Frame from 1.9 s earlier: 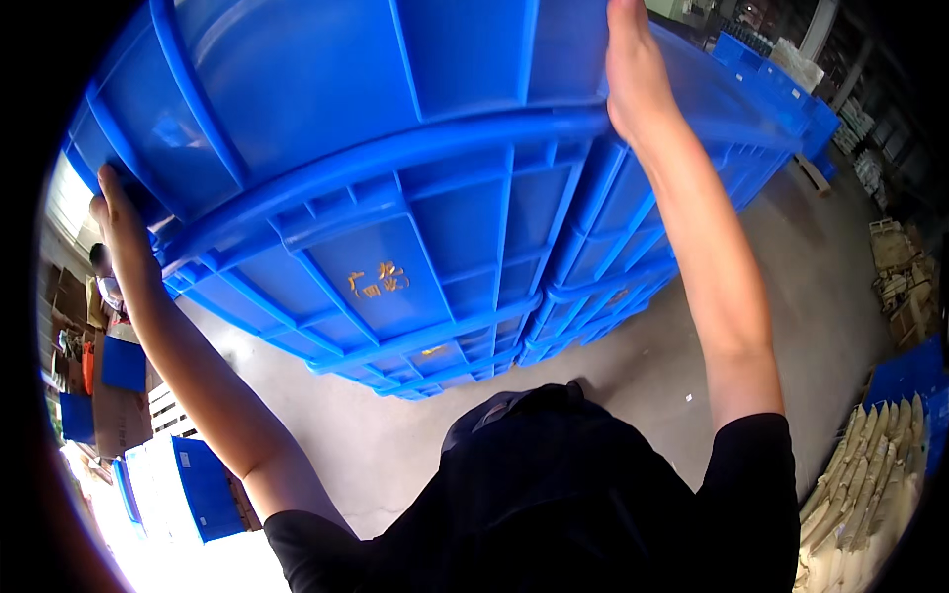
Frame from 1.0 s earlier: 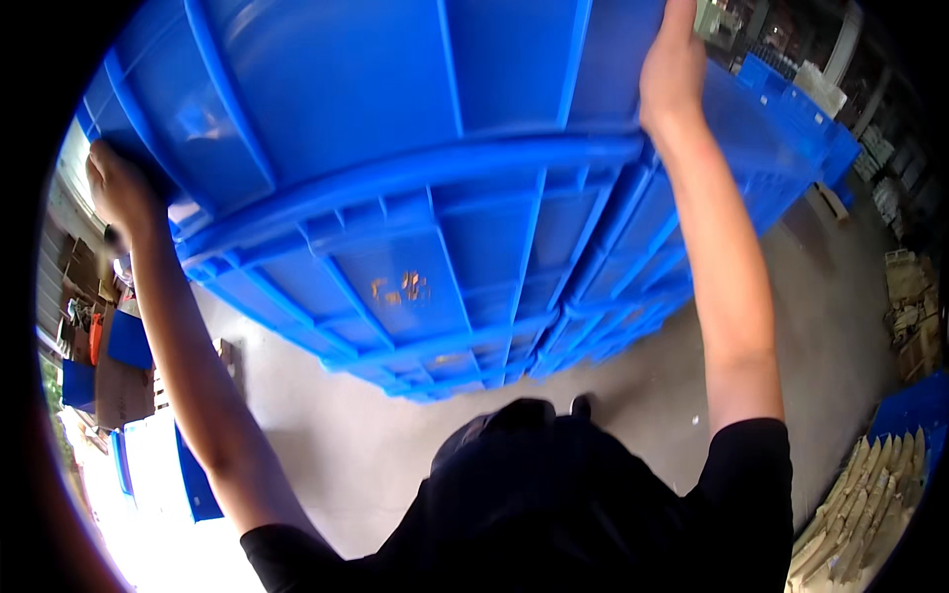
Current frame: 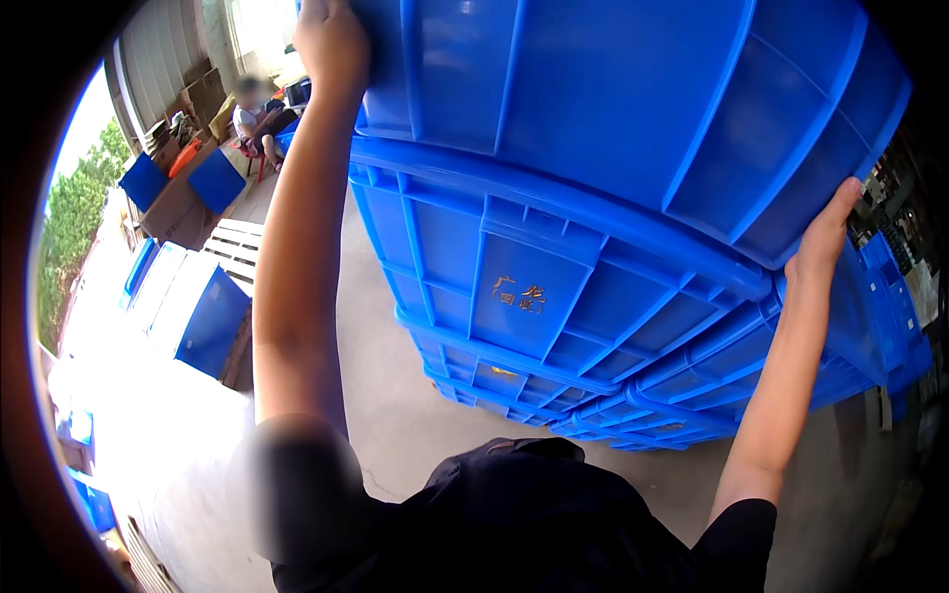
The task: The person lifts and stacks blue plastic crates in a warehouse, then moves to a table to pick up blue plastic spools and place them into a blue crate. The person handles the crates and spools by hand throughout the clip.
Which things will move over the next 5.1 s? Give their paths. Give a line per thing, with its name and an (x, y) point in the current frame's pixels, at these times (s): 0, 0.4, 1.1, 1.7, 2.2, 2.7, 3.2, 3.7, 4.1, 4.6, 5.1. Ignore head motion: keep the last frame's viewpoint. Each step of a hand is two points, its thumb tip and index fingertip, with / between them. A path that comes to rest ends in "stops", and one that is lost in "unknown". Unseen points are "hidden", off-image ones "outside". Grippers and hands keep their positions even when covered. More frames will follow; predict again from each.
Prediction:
blue lidded crate with gold lettering: (608, 82) (626, 86) (584, 66) (598, 64) (604, 33) (608, 80) (607, 40) (618, 36) (609, 34) (620, 48) outside
left hand: outside outside outside (357, 6)/(370, 12) (348, 10)/(363, 23) (346, 17)/(389, 35) (321, 11)/(360, 17) (356, 30)/(389, 32) (347, 19)/(387, 27) (310, 66)/(353, 43) (325, 148)/(347, 150)
right hand: (857, 177)/(828, 158) (868, 160)/(848, 152) (854, 183)/(833, 164) (856, 182)/(834, 168) (846, 216)/(821, 188) (834, 207)/(806, 182) (830, 164)/(797, 145) (858, 214)/(839, 201) (854, 225)/(835, 215) (848, 242)/(880, 245) (446, 43)/outside

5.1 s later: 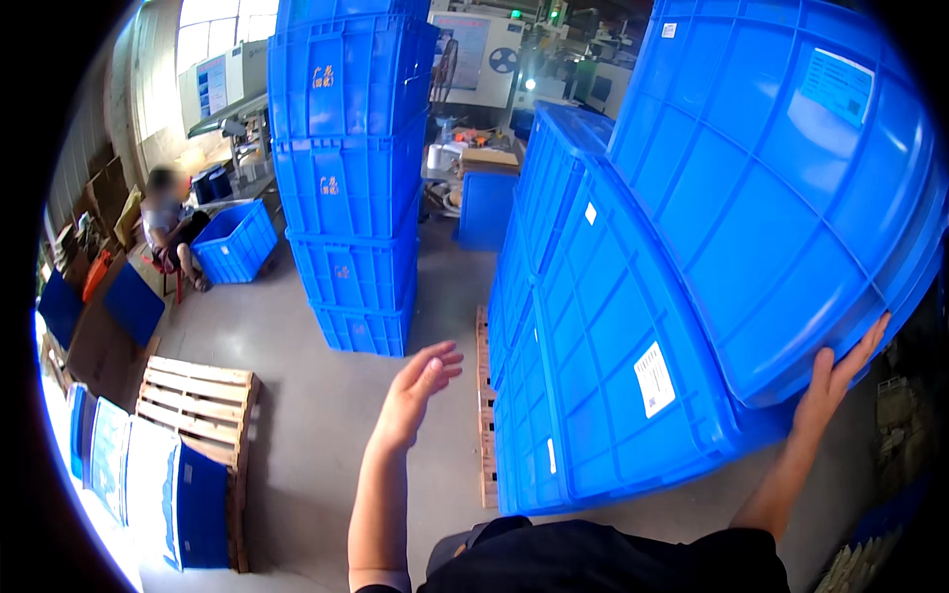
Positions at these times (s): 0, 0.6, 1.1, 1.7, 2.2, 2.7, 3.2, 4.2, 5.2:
blue lidded crate with gold lettering: (778, 200) (772, 212) (767, 220) (766, 222) (754, 245) (755, 245) (748, 250) (758, 235) (749, 232)
left hand: (439, 360)/(451, 346) (549, 174)/(553, 165) (626, 118)/(632, 138) (622, 118)/(626, 131) (612, 137)/(613, 136) (607, 132)/(606, 130) (596, 128)/(602, 130) (599, 126)/(598, 126) (597, 128)/(597, 136)

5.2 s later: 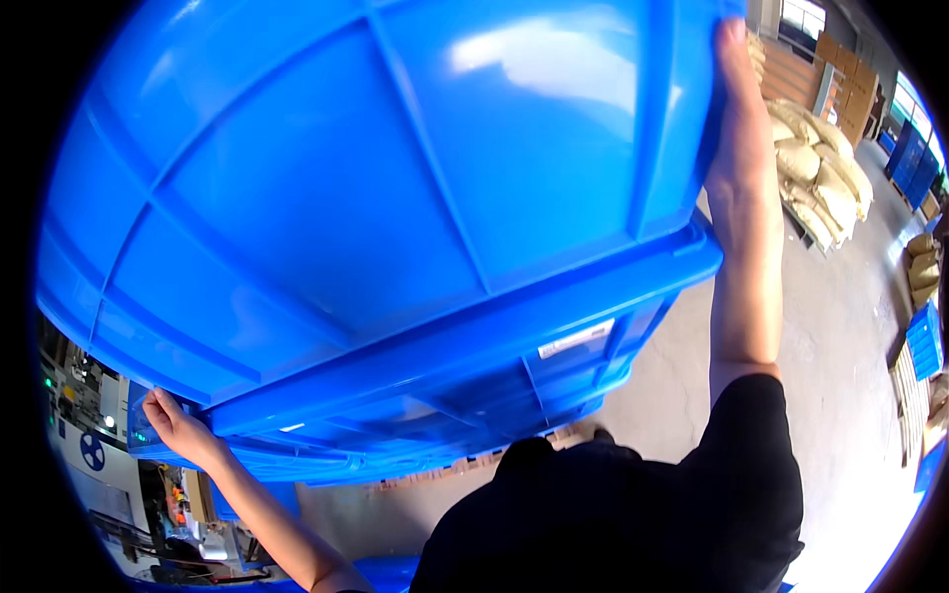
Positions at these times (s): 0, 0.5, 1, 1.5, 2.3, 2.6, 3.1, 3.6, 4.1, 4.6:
blue lidded crate with gold lettering: (341, 156) (369, 152) (330, 180) (466, 130) (403, 113) (375, 125) (401, 109) (372, 117) (309, 82) (355, 120)
left hand: (157, 391)/(166, 391) (157, 378)/(169, 378) (157, 400)/(156, 393) (427, 521)/(353, 532) (722, 292)/(638, 395) (726, 348)/(670, 475) (767, 309)/(706, 449) (775, 213)/(665, 275) (726, 8)/(617, 55) (764, 110)/(736, 176)
right hand: (728, 23)/(670, 17) (724, 11)/outside (770, 69)/(739, 52) (753, 148)/(712, 108) (551, 83)/(540, 62) (476, 9)/(442, 19) outside/(433, 2) outside/(430, 8) outside outside/(431, 14)

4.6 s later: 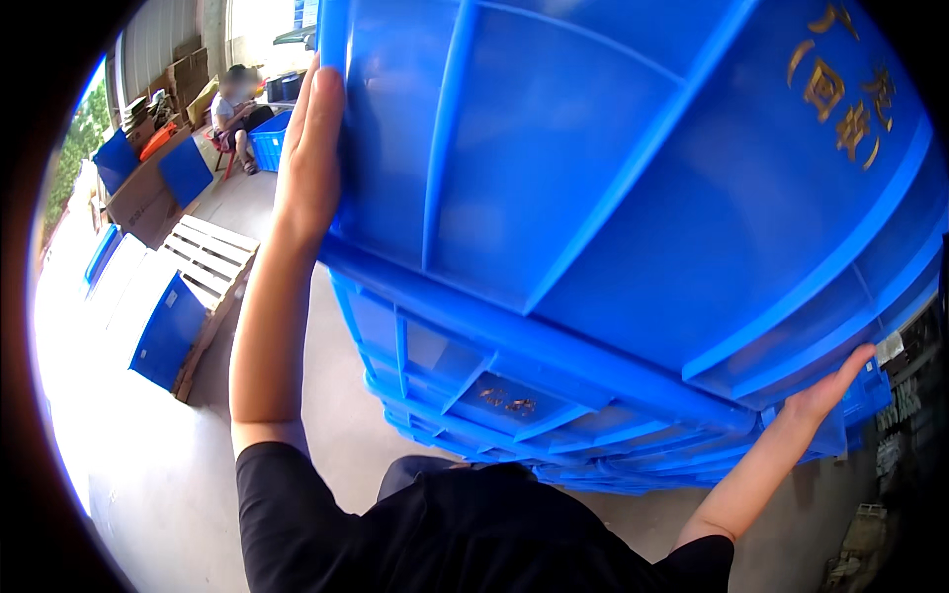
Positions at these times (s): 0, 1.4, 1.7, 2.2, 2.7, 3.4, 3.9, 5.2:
blue lidded crate with gold lettering: (667, 163) hidden hidden (670, 173) (687, 182) (644, 178) (642, 185) (652, 176)
left hand: (321, 66)/(350, 53) (347, 90)/(365, 79) (423, 80)/(436, 75) (525, 46)/(536, 51) (559, 61)/(572, 76) (547, 46)/(552, 65) (548, 60)/(559, 71) (480, 47)/(497, 42)

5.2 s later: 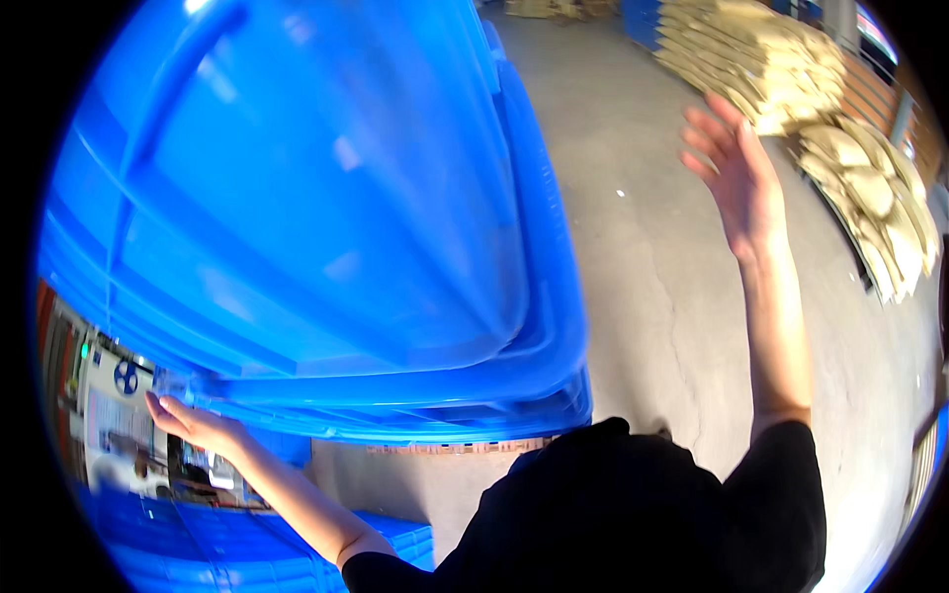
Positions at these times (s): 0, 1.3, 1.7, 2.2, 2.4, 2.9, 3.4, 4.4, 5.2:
blue lidded crate with gold lettering: (297, 178) (323, 65) (297, 61) (275, 58) (262, 73) (305, 66) (353, 65) (365, 73) (311, 109)
left hand: (159, 403)/(149, 390) (399, 541)/outside outside (489, 520)/outside (508, 536)/(465, 584) (507, 560)/outside (558, 416)/(525, 477) (414, 547)/outside outside
right hand: (748, 126)/(710, 102) (508, 24)/(489, 17) outside (196, 84)/(183, 109) (222, 103)/(201, 124) (230, 91)/(208, 102) (234, 82)/(210, 94) (221, 109)/(218, 114) (290, 90)/(270, 99)

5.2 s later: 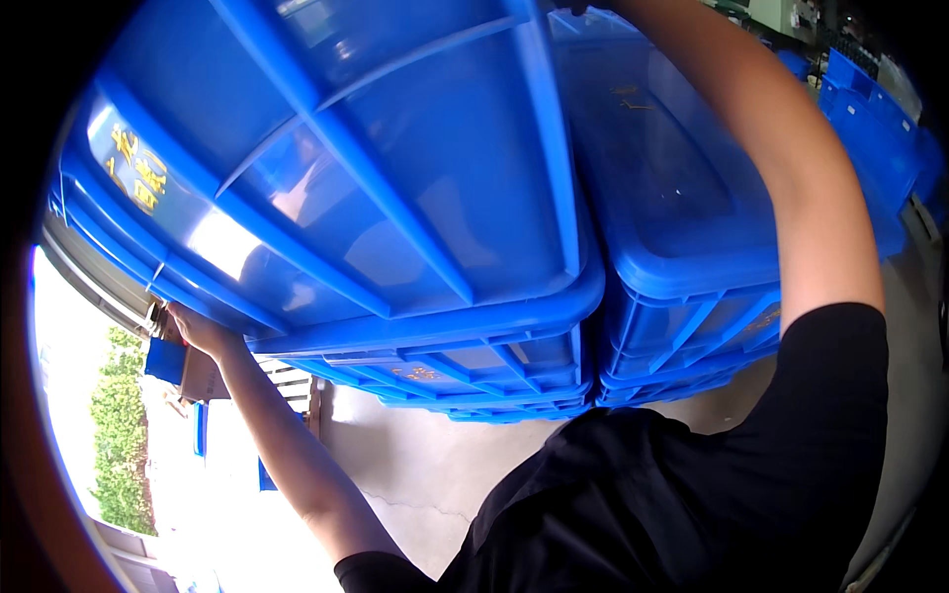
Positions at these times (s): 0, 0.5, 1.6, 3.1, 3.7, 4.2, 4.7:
blue lidded crate with gold lettering: (311, 148) (250, 134) (250, 134) (250, 134) (250, 134) hidden hidden
open blue crate with cardboard liner: hidden hidden (763, 152) (763, 152) (769, 153) (744, 122) (677, 83)
left hand: (202, 288)/(183, 291) (385, 465)/(376, 461) (659, 475)/(657, 478) (710, 184)/(711, 188) (691, 197)/(686, 204) (656, 168)/(654, 174) (591, 121)/(589, 126)
right hand: (514, 19)/(510, 7) (821, 258)/(807, 200) (811, 413)/(811, 401) (776, 154)/(775, 145) (748, 133)/(744, 132) (736, 98)/(732, 98) (658, 63)/(655, 63)

